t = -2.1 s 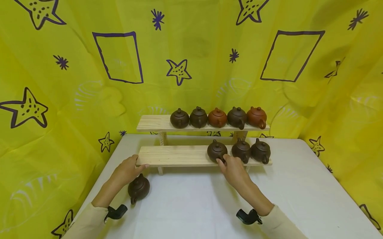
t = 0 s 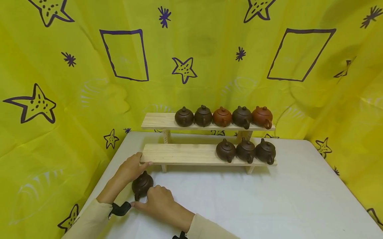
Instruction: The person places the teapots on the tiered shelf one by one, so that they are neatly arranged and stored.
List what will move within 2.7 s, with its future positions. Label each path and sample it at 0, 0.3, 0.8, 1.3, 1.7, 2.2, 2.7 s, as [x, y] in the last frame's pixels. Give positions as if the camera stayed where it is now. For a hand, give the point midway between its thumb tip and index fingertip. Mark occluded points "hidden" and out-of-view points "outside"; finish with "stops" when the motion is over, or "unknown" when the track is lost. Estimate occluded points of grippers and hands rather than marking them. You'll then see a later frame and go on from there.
dark brown clay teapot: [142, 184] [144, 184] [145, 185] [148, 187] [156, 188] [173, 168] [197, 150]
right hand: [144, 207] [152, 203] [154, 195] [159, 196] [167, 199] [183, 181] [203, 163]

